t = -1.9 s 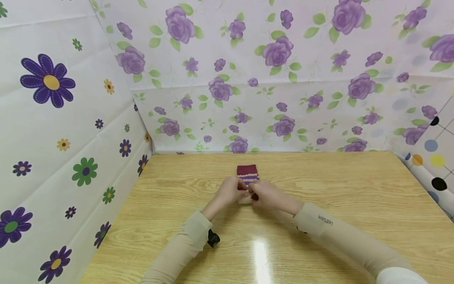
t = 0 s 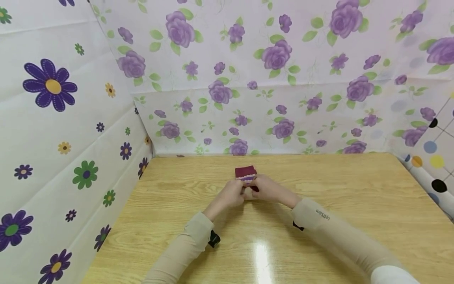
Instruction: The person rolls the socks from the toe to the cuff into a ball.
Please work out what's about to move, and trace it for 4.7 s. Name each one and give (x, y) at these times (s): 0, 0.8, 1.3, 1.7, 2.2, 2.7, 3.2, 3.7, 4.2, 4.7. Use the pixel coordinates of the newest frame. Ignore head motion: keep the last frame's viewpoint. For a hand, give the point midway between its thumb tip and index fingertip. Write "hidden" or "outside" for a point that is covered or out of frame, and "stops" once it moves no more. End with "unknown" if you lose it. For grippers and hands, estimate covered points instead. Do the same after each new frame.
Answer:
left hand: (243, 191) (243, 186) (243, 181) (243, 182) (243, 183) (243, 184) (245, 187) (245, 184) (244, 182) (241, 175)
right hand: (248, 190) (249, 189) (250, 189) (249, 188) (250, 188) (252, 188) (253, 186) (251, 181) (251, 186) (251, 181)

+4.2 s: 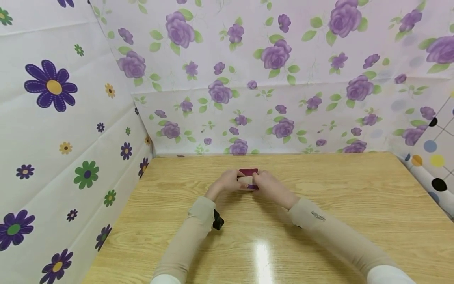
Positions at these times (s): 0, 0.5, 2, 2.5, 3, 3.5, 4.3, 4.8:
maroon, purple and beige striped socks: (248, 179) (246, 178) (245, 174) (246, 172) (247, 169) (247, 169) (248, 176) (249, 182)
left hand: (244, 181) (241, 175) (241, 170) (241, 168) (242, 162) (243, 167) (244, 176) (246, 185)
right hand: (251, 185) (251, 181) (249, 166) (247, 170) (249, 169) (248, 169) (247, 176) (249, 185)

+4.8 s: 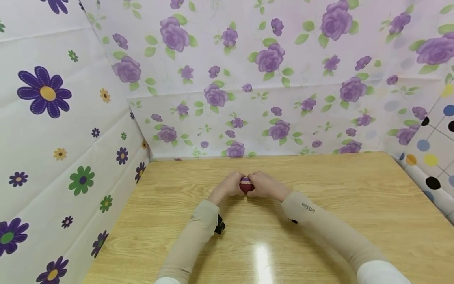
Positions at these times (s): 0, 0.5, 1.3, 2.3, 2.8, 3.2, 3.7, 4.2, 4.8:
maroon, purple and beige striped socks: (246, 185) (246, 187) (250, 182) (249, 175) (248, 179) (249, 179) (251, 180) (252, 179) (254, 177)
left hand: (243, 187) (243, 190) (245, 179) (246, 170) (249, 175) (248, 173) (250, 175) (253, 175) (247, 171)
right hand: (246, 187) (246, 189) (246, 182) (248, 171) (251, 173) (253, 172) (255, 173) (254, 174) (261, 166)

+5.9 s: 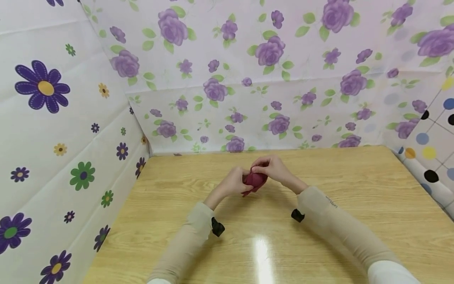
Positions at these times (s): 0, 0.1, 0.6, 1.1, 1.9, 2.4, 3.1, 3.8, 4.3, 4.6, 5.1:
maroon, purple and beige striped socks: (255, 181) (255, 180) (264, 186) (265, 186) (256, 177) (256, 178) (263, 184) (257, 178) (252, 168) (247, 160) (252, 158)
left hand: (251, 184) (251, 183) (259, 184) (263, 181) (252, 170) (255, 174) (262, 182) (253, 169) (244, 161) (239, 152) (242, 152)
right hand: (249, 167) (248, 168) (258, 178) (259, 171) (258, 164) (256, 163) (262, 171) (264, 166) (264, 163) (261, 174) (257, 167)

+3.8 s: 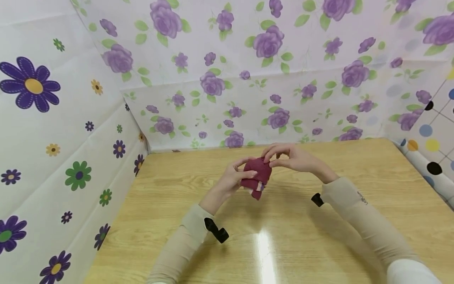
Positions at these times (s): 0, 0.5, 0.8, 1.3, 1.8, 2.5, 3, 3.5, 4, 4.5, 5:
maroon, purple and beige striped socks: (256, 174) (250, 165) (246, 156) (251, 154) (256, 157) (258, 156) (249, 155) (250, 155) (252, 164) (260, 167) (265, 167)
left hand: (252, 165) (243, 158) (237, 148) (241, 148) (247, 155) (251, 155) (244, 152) (246, 153) (248, 162) (251, 165) (253, 166)

